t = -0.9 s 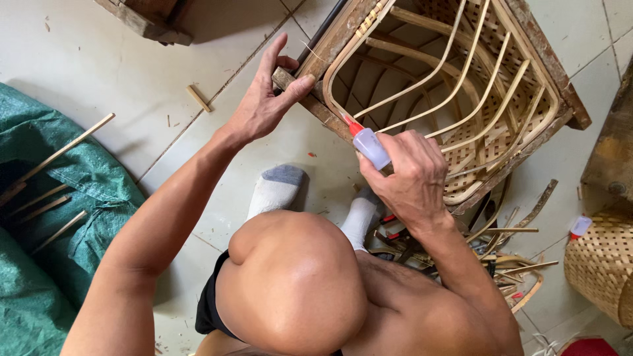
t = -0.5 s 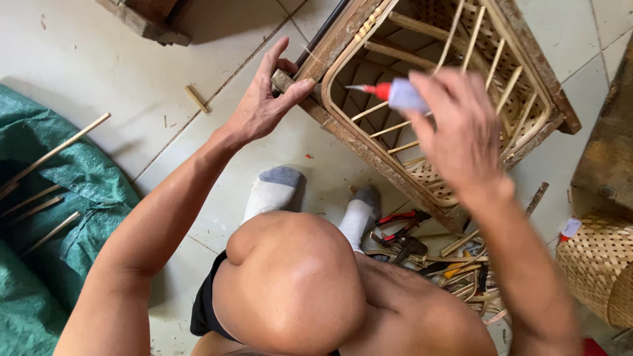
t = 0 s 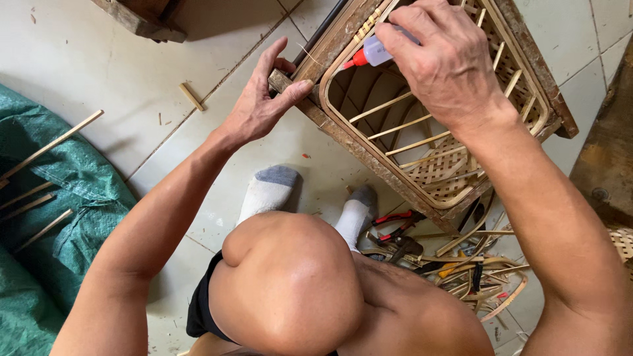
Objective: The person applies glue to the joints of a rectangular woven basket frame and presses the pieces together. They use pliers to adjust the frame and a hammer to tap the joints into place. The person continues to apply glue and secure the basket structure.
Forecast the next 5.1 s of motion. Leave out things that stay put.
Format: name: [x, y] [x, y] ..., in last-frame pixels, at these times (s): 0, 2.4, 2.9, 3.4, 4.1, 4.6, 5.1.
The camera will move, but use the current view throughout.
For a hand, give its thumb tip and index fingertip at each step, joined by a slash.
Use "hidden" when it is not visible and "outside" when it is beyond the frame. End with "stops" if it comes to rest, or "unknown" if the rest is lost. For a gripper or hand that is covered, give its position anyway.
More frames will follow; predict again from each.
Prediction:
glue bottle with red nozzle: [378, 50] hidden outside outside [498, 20] [533, 70] [525, 91]
wooden mold with woven basket: [433, 99] [427, 95] [423, 96] [428, 93] [425, 92] [423, 88] [417, 88]
left hand: [307, 89]/[281, 38] [304, 88]/[283, 40] [305, 89]/[284, 39] [302, 87]/[283, 38] [302, 85]/[282, 35] [296, 81]/[281, 33] [296, 78]/[278, 30]

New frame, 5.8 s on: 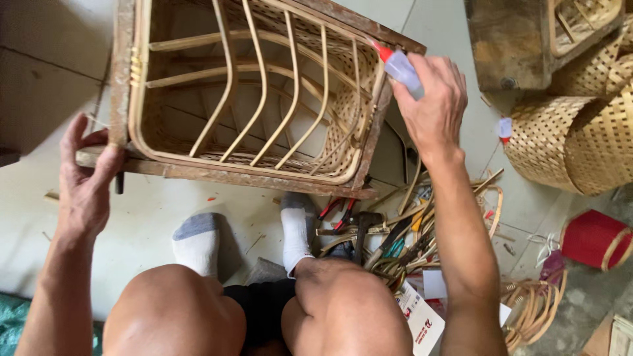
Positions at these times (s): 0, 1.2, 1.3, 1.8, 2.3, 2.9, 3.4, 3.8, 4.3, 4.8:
glue bottle with red nozzle: [401, 69] [389, 135] [389, 136] [373, 160] [363, 186] [364, 221] [368, 207] [364, 207] [350, 206] [332, 205]
wooden mold with woven basket: [255, 89] [252, 97] [251, 98] [241, 100] [237, 105] [240, 116] [244, 122] [247, 125] [252, 128] [260, 123]
left hand: [115, 148]/[83, 120] [108, 154]/[75, 125] [109, 155]/[76, 126] [101, 158]/[69, 134] [98, 156]/[66, 132] [97, 158]/[68, 131] [97, 160]/[65, 132] [102, 159]/[72, 133] [108, 161]/[74, 131] [114, 159]/[82, 130]
right hand: [396, 79]/[407, 57] [396, 134]/[384, 137] [395, 136]/[382, 138] [377, 162]/[368, 164] [368, 187]/[361, 188] [360, 226]/[359, 218] [365, 215]/[375, 196] [362, 213]/[369, 197] [348, 213]/[353, 197] [331, 211]/[336, 195]

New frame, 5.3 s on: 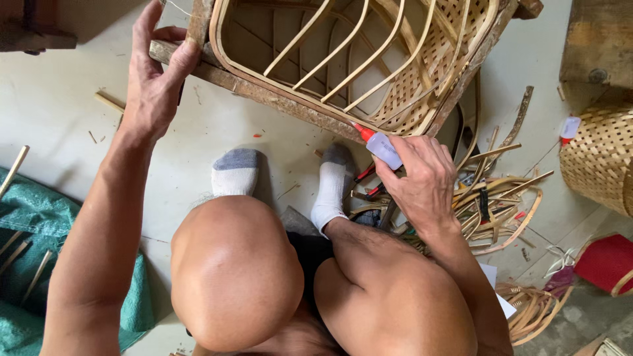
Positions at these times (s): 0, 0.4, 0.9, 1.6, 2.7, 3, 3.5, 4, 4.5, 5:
glue bottle with red nozzle: [383, 149] [354, 143] [324, 130] [268, 119] outside outside outside outside [464, 139] [459, 129]
wooden mold with woven basket: [351, 51] [358, 46] [360, 32] [358, 8] [360, 16] [348, 26] [345, 24] [342, 16] [328, 12] [320, 16]
left hand: [191, 51]/[157, 8] [193, 53]/[153, 7] [193, 55]/[152, 10] [189, 59]/[148, 14] [189, 59]/[150, 13] [188, 62]/[150, 16] [187, 63]/[151, 18] [188, 60]/[149, 15] [166, 43]/[156, 15] [144, 47]/[137, 20]
right hand: [379, 155]/[390, 136] [358, 152]/[367, 132] [332, 137]/[340, 118] [288, 123]/[293, 106] outside outside outside outside [452, 133]/[441, 127] [446, 124]/[435, 122]

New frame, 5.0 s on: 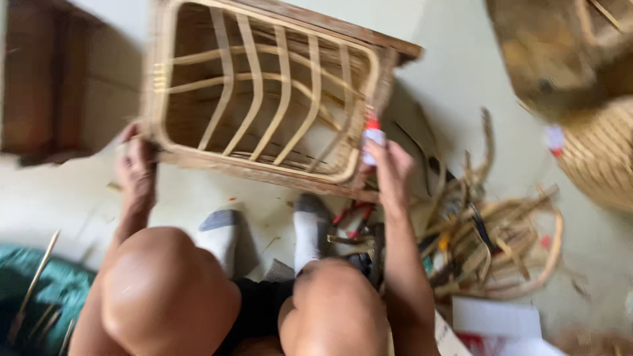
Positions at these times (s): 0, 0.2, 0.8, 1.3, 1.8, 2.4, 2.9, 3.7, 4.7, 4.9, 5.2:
glue bottle with red nozzle: [373, 143] [394, 120] [464, 129] [482, 128] [455, 112] stops
wooden mold with woven basket: [269, 94] [270, 98] [271, 99] [271, 99] [271, 99] [306, 107] [282, 123] [156, 68] [91, 79] stops
wooden mold with woven basket: [42, 84] [42, 84] [42, 84] [42, 84] [42, 84] outside hidden hidden hidden hidden hidden
wooden mold with woven basket: [564, 47] [564, 47] [564, 47] [564, 47] [564, 47] [564, 47] [564, 47] [564, 47] [564, 47] outside outside
left hand: [139, 138]/[139, 124] [136, 146]/[135, 133] [151, 254]/[142, 252] [147, 289]/[141, 289] outside outside outside outside/[20, 104] [230, 218]/[215, 229] [229, 221]/[217, 231] [226, 227]/[217, 237]
right hand: [375, 145]/[371, 147] [383, 133]/[389, 122] [449, 128]/[462, 126] [464, 113]/[486, 109] [388, 148]/[396, 137] [411, 149]/[409, 152] [391, 170]/[394, 167] [258, 127]/[257, 120] [370, 21]/[393, 1] outside unknown

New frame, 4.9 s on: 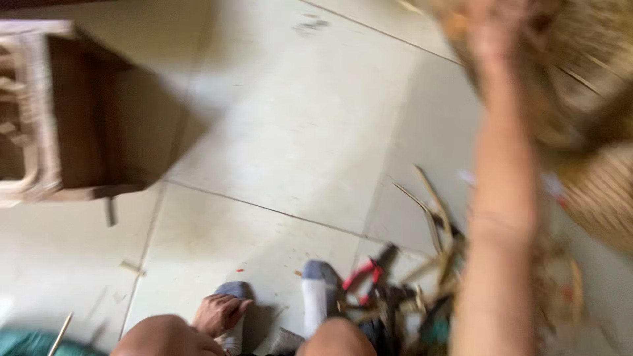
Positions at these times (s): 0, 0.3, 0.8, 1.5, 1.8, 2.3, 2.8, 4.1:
wooden mold with woven basket: [554, 54] [477, 64] [364, 78] [349, 219] [352, 246] [324, 301] [318, 306] [280, 300]
hammer: [393, 302] [393, 302] [393, 302] [393, 302] [391, 305] [388, 309] [386, 314] [389, 282]
left hand: [242, 288]/[229, 300] [238, 294]/[228, 305] [231, 285]/[223, 289] [303, 226]/[307, 188] [307, 239]/[300, 214] [259, 238]/[274, 231] [261, 239]/[271, 226] [246, 213]/[246, 183]

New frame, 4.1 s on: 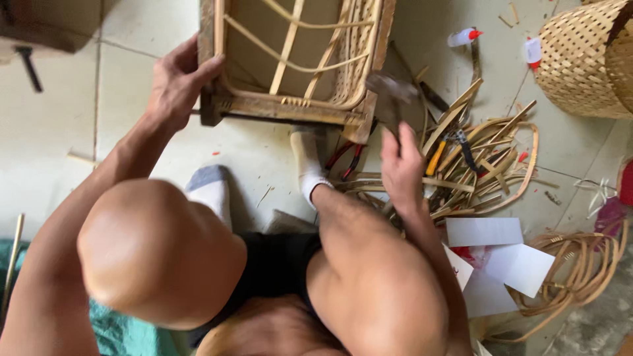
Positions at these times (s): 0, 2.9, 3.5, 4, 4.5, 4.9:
wooden mold with woven basket: [297, 49] [314, 20] [305, 19] [310, 21] [299, 41] [315, 48]
hammer: [391, 101] hidden outside [217, 57] [294, 98] [294, 90]
left hand: [219, 59]/[210, 28] [224, 54]/[212, 40] [218, 76]/[202, 49] [186, 66]/[204, 52] [188, 68]/[206, 55] [201, 72]/[217, 64]

